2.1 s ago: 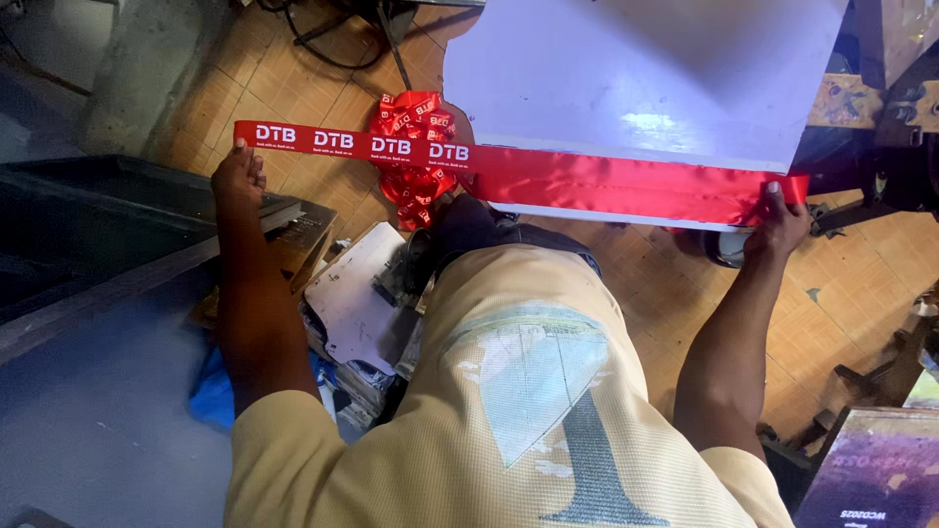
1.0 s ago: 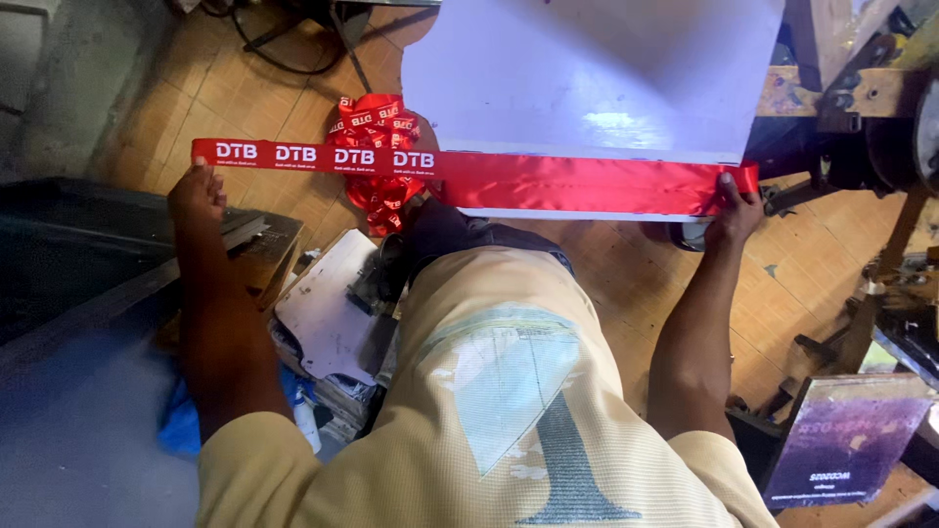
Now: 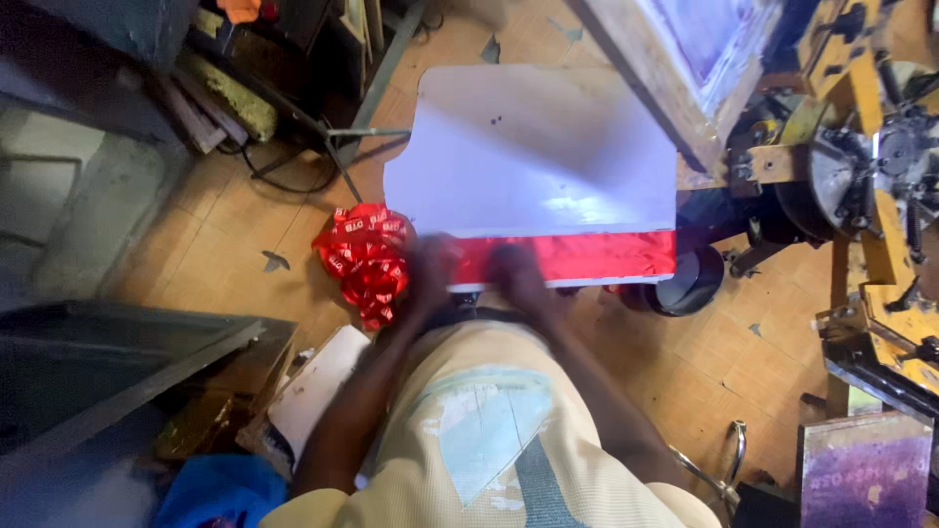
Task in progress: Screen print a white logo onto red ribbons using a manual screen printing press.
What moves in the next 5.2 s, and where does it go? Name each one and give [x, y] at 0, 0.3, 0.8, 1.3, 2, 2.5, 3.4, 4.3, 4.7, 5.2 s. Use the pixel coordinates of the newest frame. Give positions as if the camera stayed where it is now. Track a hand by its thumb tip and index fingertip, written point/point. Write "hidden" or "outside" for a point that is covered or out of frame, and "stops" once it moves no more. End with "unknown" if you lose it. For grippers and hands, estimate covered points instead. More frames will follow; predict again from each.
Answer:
red satin ribbon: [550, 246] [525, 246] [530, 244] [530, 244] [530, 244] hidden hidden hidden hidden hidden
red satin ribbon: [555, 270] [523, 268] [531, 266] [531, 266] [531, 266] hidden hidden hidden hidden hidden
wooden-framed printing screen: [690, 37] [690, 37] [690, 37] outside outside [711, 69] [506, 209] [482, 184] [459, 189] [442, 184]
small dark squeegee: hidden outside outside outside outside outside [639, 172] [537, 243] [606, 231] [377, 252]
left hand: [425, 243]/[431, 238] [486, 279]/[477, 253] [472, 272]/[466, 256] [464, 274]/[461, 272] [464, 274]/[460, 284] [299, 258]/[357, 251] [369, 303]/[371, 307] [380, 283]/[391, 292] [375, 283]/[390, 295] [378, 286]/[385, 303]
right hand: [495, 268]/[498, 262] [535, 265]/[532, 258] [609, 205]/[606, 193] [683, 156]/[656, 158] [671, 156]/[662, 179] [714, 277]/[696, 274] [645, 170]/[663, 163] [558, 264]/[564, 241] [618, 245]/[631, 234] [414, 277]/[418, 258]

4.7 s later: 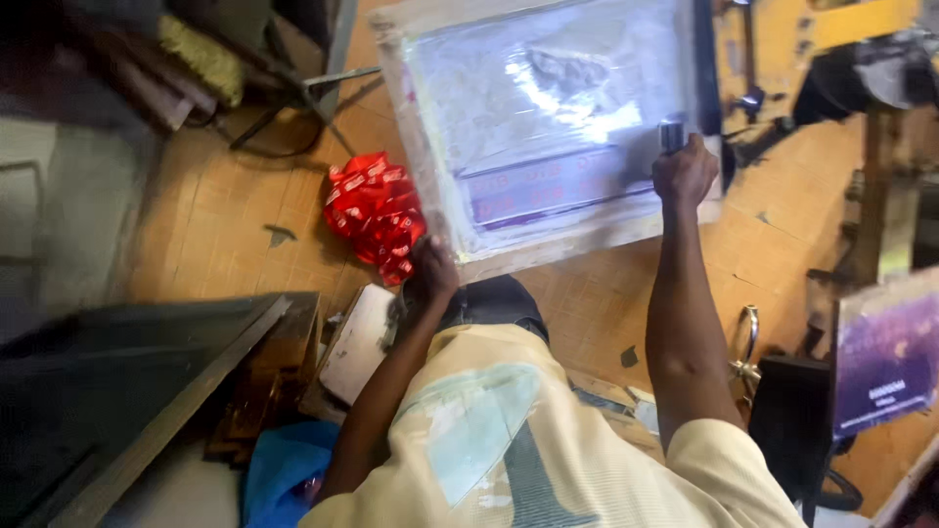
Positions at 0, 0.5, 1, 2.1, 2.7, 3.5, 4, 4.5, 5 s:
wooden-framed printing screen: [550, 117] [549, 112] [548, 112] [543, 110] [549, 116] [549, 109] [548, 114] [631, 117] [705, 157]
small dark squeegee: [672, 139] [455, 204] [694, 158] [681, 140] [492, 182] [667, 102] [710, 64] [823, 39] hidden
left hand: [430, 238]/[443, 247] [435, 241]/[441, 257] [434, 237]/[444, 252] [435, 235]/[440, 250] [440, 240]/[445, 254] [439, 238]/[443, 252] [435, 248]/[436, 259] [427, 260]/[439, 255] [468, 242]/[466, 251]
right hand: [670, 153]/[684, 139] [471, 224]/[472, 203] [689, 169]/[703, 168] [680, 151]/[700, 141] [523, 206]/[530, 192] [662, 120]/[678, 99] [689, 86]/[707, 61] [557, 343]/[565, 311] [669, 323]/[663, 315]

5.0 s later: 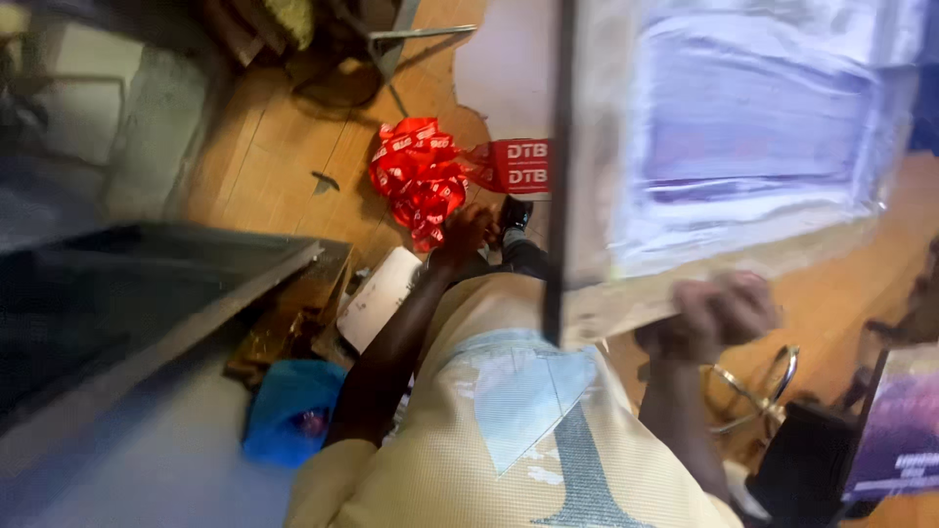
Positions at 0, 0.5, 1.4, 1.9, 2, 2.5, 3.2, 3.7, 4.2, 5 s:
red satin ribbon: [521, 179] [521, 179] [648, 179] [717, 190] [699, 182] [567, 180] [544, 180] [541, 177] [545, 179] [546, 185]
wooden-framed printing screen: [741, 125] [937, 56] stops
left hand: [498, 208]/[495, 218] [513, 209]/[510, 214] [506, 197]/[506, 194] [521, 188]/[513, 184] [473, 186]/[467, 183] [345, 198]/[353, 203] [296, 198]/[304, 200] [292, 190]/[299, 194] [301, 191]/[307, 194] [300, 198]/[303, 197]
right hand: [671, 296]/[668, 289] [770, 238]/[774, 241] [811, 176]/[805, 198] outside outside [771, 175]/[780, 177] [770, 171]/[776, 190] stops

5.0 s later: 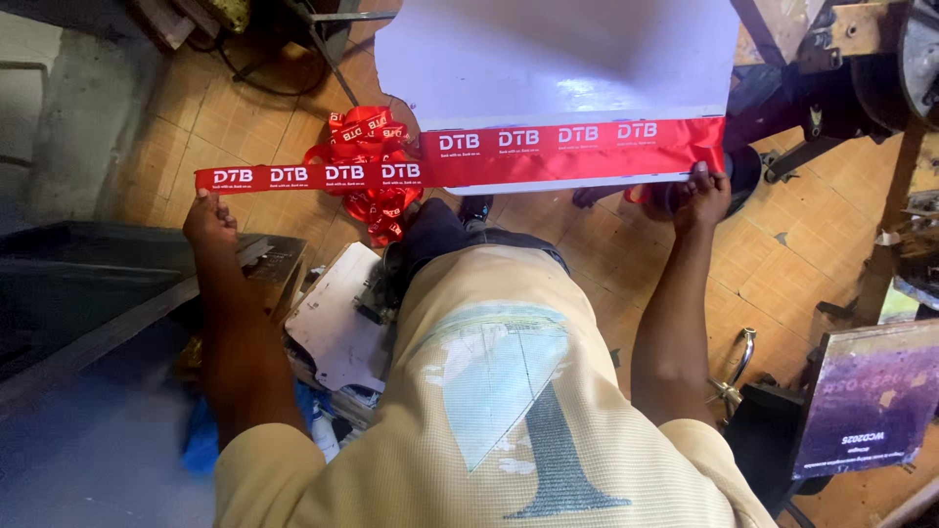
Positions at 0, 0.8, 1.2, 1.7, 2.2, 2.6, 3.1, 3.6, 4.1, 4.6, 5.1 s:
red satin ribbon: [569, 138] [569, 138] [569, 138] [569, 138] [567, 136] [559, 139] [568, 133] [601, 122] [582, 177] [502, 141] [478, 144]
red satin ribbon: [469, 173] [467, 171] [534, 169] [554, 170] [566, 164] stops
left hand: [203, 191]/[206, 190] [201, 194]/[209, 194] [385, 182]/[367, 173] [453, 198]/[450, 181] [382, 126]/[410, 147] [407, 159]/[408, 155] [419, 160]/[418, 164] [459, 155]/[461, 153] [379, 177]/[389, 172] [263, 171]/[267, 168] [209, 170]/[216, 172]
right hand: [702, 156]/[708, 172] [699, 156]/[710, 172] [635, 170]/[659, 172] [628, 185]/[622, 184] [721, 105]/[695, 131] [719, 126]/[698, 122] [742, 131]/[748, 143] [773, 187]/[779, 166] [788, 180]/[783, 160] [727, 132]/[736, 128] [714, 134]/[720, 130]

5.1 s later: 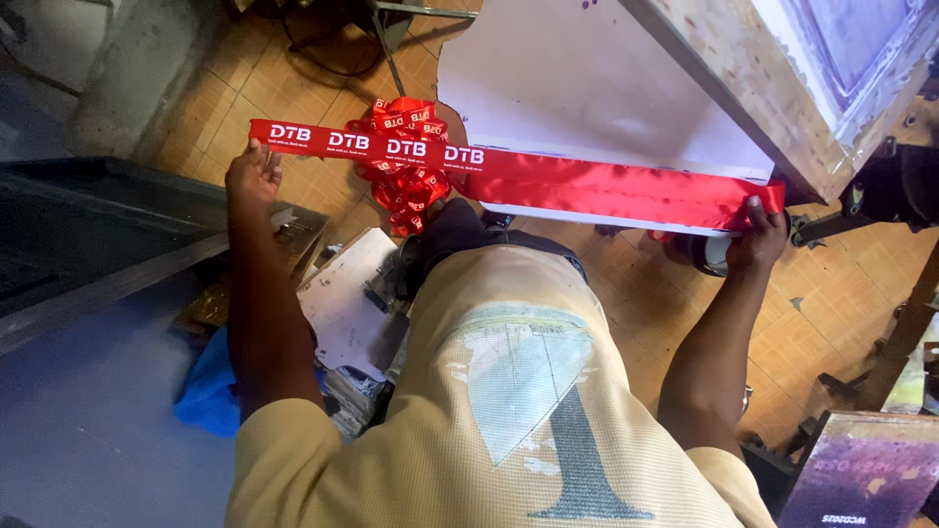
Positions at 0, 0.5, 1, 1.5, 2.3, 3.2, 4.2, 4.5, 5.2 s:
red satin ribbon: [521, 164] [516, 163] [516, 162] [514, 163] [513, 164] [574, 164] [573, 162] hidden hidden
red satin ribbon: [602, 202] [602, 202] [602, 202] [602, 202] [602, 202] [585, 191] [575, 183] [576, 180] hidden
wooden-framed printing screen: [814, 59] [814, 59] [814, 59] [814, 59] [814, 59] [814, 59] [814, 59] outside [773, 73]
left hand: [257, 139]/[264, 142] [244, 137]/[251, 141] [245, 141]/[249, 142] [250, 143]/[251, 142] [268, 155]/[266, 155] [519, 199]/[510, 155] [534, 189]/[507, 152] [537, 184]/[509, 145] [459, 241]/[449, 225]
right hand: [750, 196]/[757, 192] [749, 196]/[756, 199] [749, 195]/[757, 202] [750, 192]/[758, 207] [737, 203]/[754, 210] [680, 205]/[691, 195] [602, 194]/[603, 179] [721, 182]/[691, 199] [677, 282]/[650, 302]

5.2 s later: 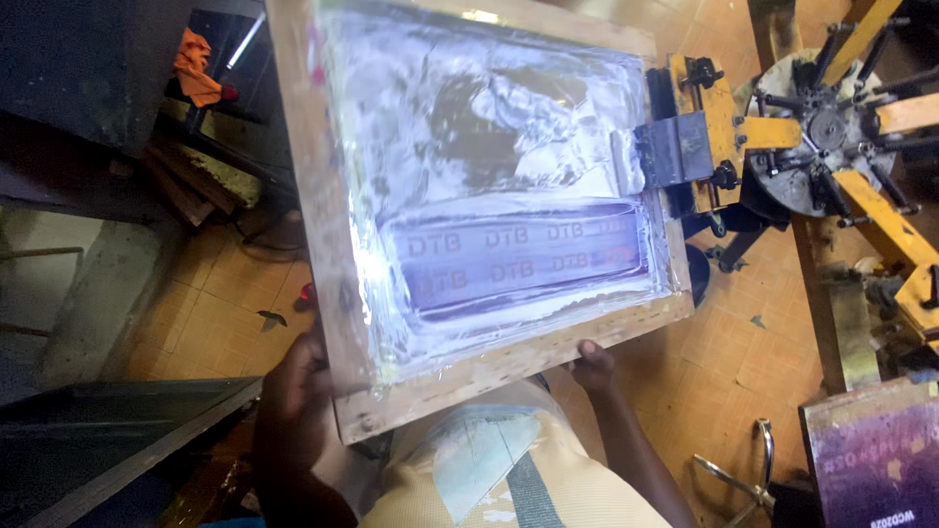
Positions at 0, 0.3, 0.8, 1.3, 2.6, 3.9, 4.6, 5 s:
wooden-framed printing screen: [484, 205] [473, 218] [472, 220] [438, 216] [411, 241] [460, 219] [453, 218] [451, 212]
small dark squeegee: [668, 153] [668, 153] [564, 196] [349, 229] [371, 310] [545, 237] [524, 172] [548, 223]
left hand: [355, 371]/[347, 360] [338, 338]/[345, 356] [374, 325]/[371, 326] [363, 309]/[371, 327] [343, 295]/[362, 310] [365, 309]/[367, 317] [355, 315]/[363, 323] [364, 315]/[368, 320]
right hand: [584, 343]/[570, 368] [562, 346]/[570, 366] [592, 197]/[604, 185] [438, 209]/[431, 194] [488, 302]/[499, 306] [592, 255]/[589, 240] [580, 188]/[577, 181] [599, 247]/[614, 239]

